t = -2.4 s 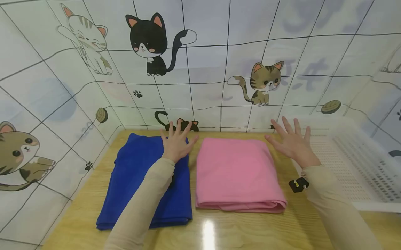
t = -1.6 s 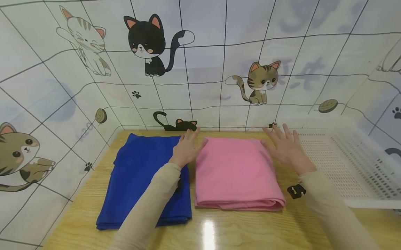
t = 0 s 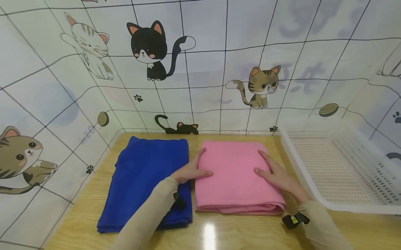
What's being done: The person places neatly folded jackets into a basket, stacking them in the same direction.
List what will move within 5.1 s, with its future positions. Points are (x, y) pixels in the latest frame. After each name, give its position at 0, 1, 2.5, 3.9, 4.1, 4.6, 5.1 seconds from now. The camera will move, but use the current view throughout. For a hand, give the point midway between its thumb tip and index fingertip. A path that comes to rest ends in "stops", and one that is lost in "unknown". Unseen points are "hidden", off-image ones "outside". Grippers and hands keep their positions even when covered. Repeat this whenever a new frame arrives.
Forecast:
folded pink jacket: (237, 176) (229, 169) (253, 160) (285, 152) (288, 151) (295, 150) (310, 147)
left hand: (211, 159) (206, 155) (222, 149) (251, 141) (253, 139) (261, 138) (275, 136)
right hand: (260, 159) (259, 159) (286, 147) (319, 138) (322, 136) (332, 135) (345, 132)

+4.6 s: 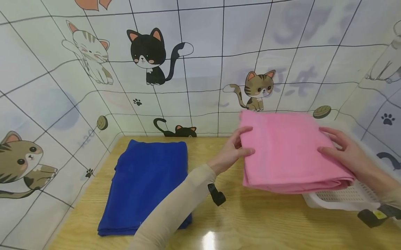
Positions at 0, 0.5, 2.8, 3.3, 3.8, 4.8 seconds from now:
folded pink jacket: (289, 151) (305, 148) (337, 157) (337, 161) (335, 164) (329, 163)
left hand: (257, 139) (271, 137) (309, 151) (311, 153) (309, 158) (272, 157)
right hand: (324, 136) (336, 133) (366, 136) (354, 144) unknown

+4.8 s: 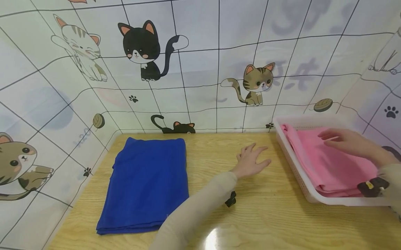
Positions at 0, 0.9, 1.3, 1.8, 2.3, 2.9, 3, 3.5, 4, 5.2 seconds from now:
right hand: (324, 140) (304, 138) (293, 137) (282, 131) (267, 135) (258, 140) (257, 141) (251, 146) (247, 149) (219, 162)

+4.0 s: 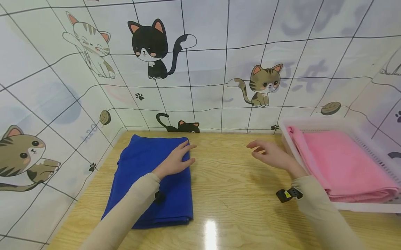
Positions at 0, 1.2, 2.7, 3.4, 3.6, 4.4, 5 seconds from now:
folded blue jacket: (152, 179) (152, 179) (153, 179) (164, 180) (167, 179) (173, 180) (171, 180)
left hand: (198, 153) (156, 156) (132, 167) (139, 169) (142, 169) (146, 169) (144, 164)
right hand: (252, 150) (223, 162) (193, 168) (195, 163) (197, 162) (198, 164) (199, 164)

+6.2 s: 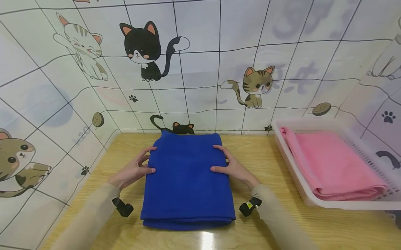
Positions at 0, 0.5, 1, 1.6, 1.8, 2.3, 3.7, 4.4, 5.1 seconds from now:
folded blue jacket: (189, 177) (199, 174) (206, 171) (214, 165) (218, 163) (228, 160) (268, 157) (291, 153) (322, 150)
left hand: (158, 159) (169, 156) (177, 152) (184, 146) (186, 145) (195, 142) (232, 132) (256, 129) (282, 128)
right hand: (215, 157) (226, 153) (234, 151) (241, 144) (244, 143) (256, 140) (298, 135) (321, 132) (346, 128)

